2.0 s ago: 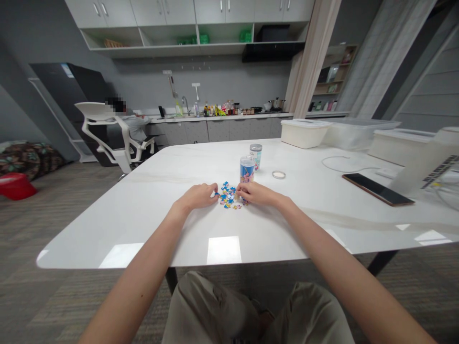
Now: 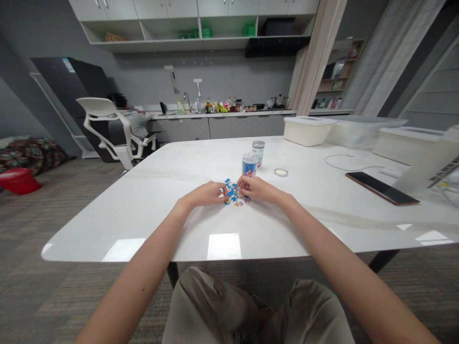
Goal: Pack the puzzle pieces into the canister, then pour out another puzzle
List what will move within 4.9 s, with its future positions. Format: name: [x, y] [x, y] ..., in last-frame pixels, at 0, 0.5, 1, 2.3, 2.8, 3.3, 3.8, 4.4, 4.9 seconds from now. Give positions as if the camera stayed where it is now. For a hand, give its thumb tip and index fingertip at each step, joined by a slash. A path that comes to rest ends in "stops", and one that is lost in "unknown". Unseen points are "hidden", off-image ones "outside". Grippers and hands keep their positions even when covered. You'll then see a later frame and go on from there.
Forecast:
left hand: [227, 199]/[226, 198] [227, 199]/[226, 200] [230, 198]/[229, 198] [226, 209]/[220, 199] [231, 202]/[231, 202] [231, 190]/[228, 196] [224, 187]/[223, 188] [229, 215]/[225, 207] [227, 201]/[225, 199]
right hand: [241, 191]/[238, 189] [241, 193]/[238, 193] [236, 197]/[233, 195] [243, 182]/[247, 190] [242, 196]/[238, 196] [237, 192]/[235, 194] [241, 191]/[238, 193] [239, 197]/[235, 197] [241, 197]/[237, 199]

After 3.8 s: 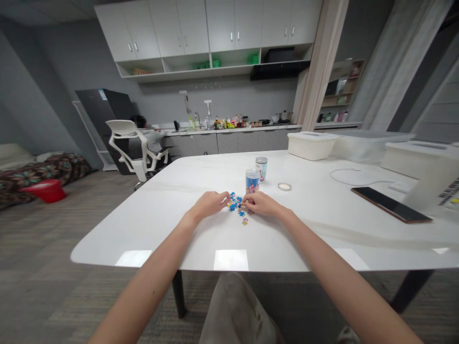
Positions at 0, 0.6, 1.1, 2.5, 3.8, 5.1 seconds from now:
left hand: [229, 200]/[228, 201] [233, 228]/[229, 220] [232, 214]/[230, 212] [235, 214]/[236, 210] [239, 210]/[240, 210] [237, 214]/[239, 212]
right hand: [245, 205]/[242, 206] [244, 210]/[240, 210] [245, 210]/[242, 212] [246, 211]/[242, 210] [251, 211]/[247, 209] [258, 170]/[255, 171]

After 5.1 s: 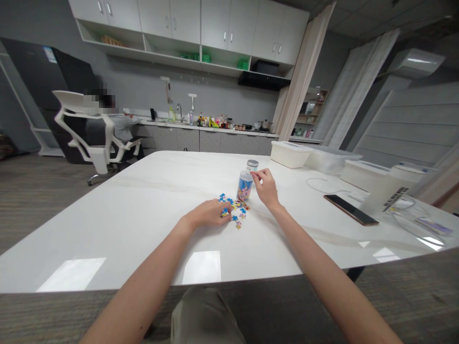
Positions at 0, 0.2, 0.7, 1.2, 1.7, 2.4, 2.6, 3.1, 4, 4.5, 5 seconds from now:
blue cartoon puzzle canister: [245, 186] [245, 186] [244, 187] [242, 187] [238, 194] [247, 186] [247, 188] [244, 187] [239, 193] [248, 187] [249, 186]
left hand: [230, 217]/[231, 215] [227, 216]/[228, 213] [228, 220]/[228, 213] [226, 201]/[227, 201] [226, 195]/[229, 192] [215, 206]/[213, 203] [214, 207]/[214, 206] [212, 209]/[215, 207] [224, 193]/[227, 189] [227, 215]/[222, 206] [225, 214]/[222, 208]
right hand: [254, 174]/[249, 174] [251, 177]/[252, 170] [242, 190]/[250, 174] [240, 195]/[245, 176] [237, 202]/[234, 187] [245, 191]/[249, 178] [244, 191]/[247, 179] [242, 193]/[244, 180] [236, 203]/[233, 186] [245, 189]/[250, 180] [248, 205]/[256, 212]

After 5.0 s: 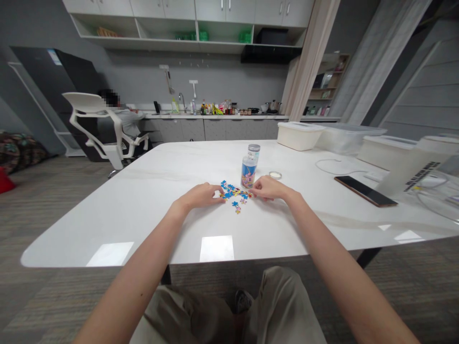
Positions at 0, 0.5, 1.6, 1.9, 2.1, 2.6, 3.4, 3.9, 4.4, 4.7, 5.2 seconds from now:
left hand: [224, 201]/[223, 195] [223, 199]/[223, 195] [225, 199]/[219, 197] [224, 199]/[220, 195] [224, 198]/[220, 196] [222, 197]/[218, 195] [217, 195]/[221, 194] [220, 196]/[220, 195] stops
right hand: [248, 191]/[257, 197] [250, 198]/[250, 193] [243, 203]/[243, 200] stops

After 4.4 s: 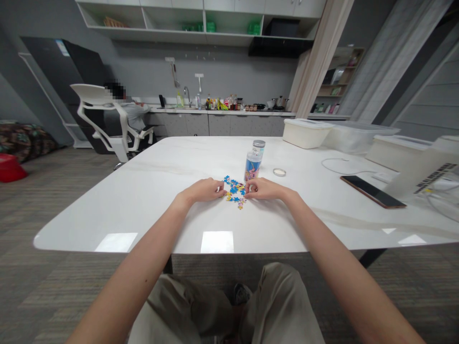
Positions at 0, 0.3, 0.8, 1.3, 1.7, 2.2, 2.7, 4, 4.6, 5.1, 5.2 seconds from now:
left hand: [225, 192]/[220, 194] [226, 192]/[221, 193] [225, 192]/[221, 192] [226, 194]/[221, 194] [225, 192]/[222, 192] [222, 192]/[225, 188] [222, 193]/[222, 190] [233, 185]/[232, 185] [233, 194]/[228, 193] [229, 192]/[226, 192] [228, 192]/[226, 191]
right hand: [246, 197]/[246, 195] [245, 198]/[244, 194] [246, 197]/[246, 193] [245, 196]/[246, 194] [244, 197]/[246, 194] [246, 197]/[244, 193] [245, 195]/[241, 190] [234, 186]/[235, 190] [259, 154]/[255, 153] [261, 161]/[256, 157] [255, 168]/[249, 168]

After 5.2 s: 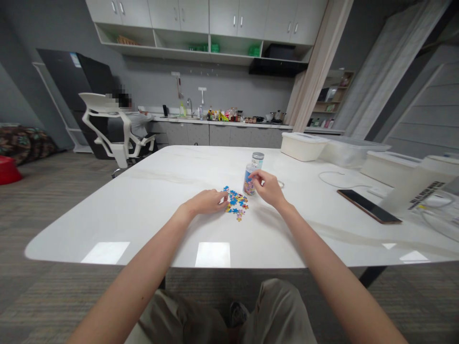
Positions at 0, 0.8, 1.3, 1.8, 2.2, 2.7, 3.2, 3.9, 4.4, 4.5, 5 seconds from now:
right hand: [254, 180]/[249, 179] [238, 215]/[239, 210] [238, 216]/[236, 211] [240, 211]/[237, 209] [236, 212]/[228, 208] [233, 214]/[228, 214] [234, 211]/[229, 211] [235, 209]/[231, 207] stops

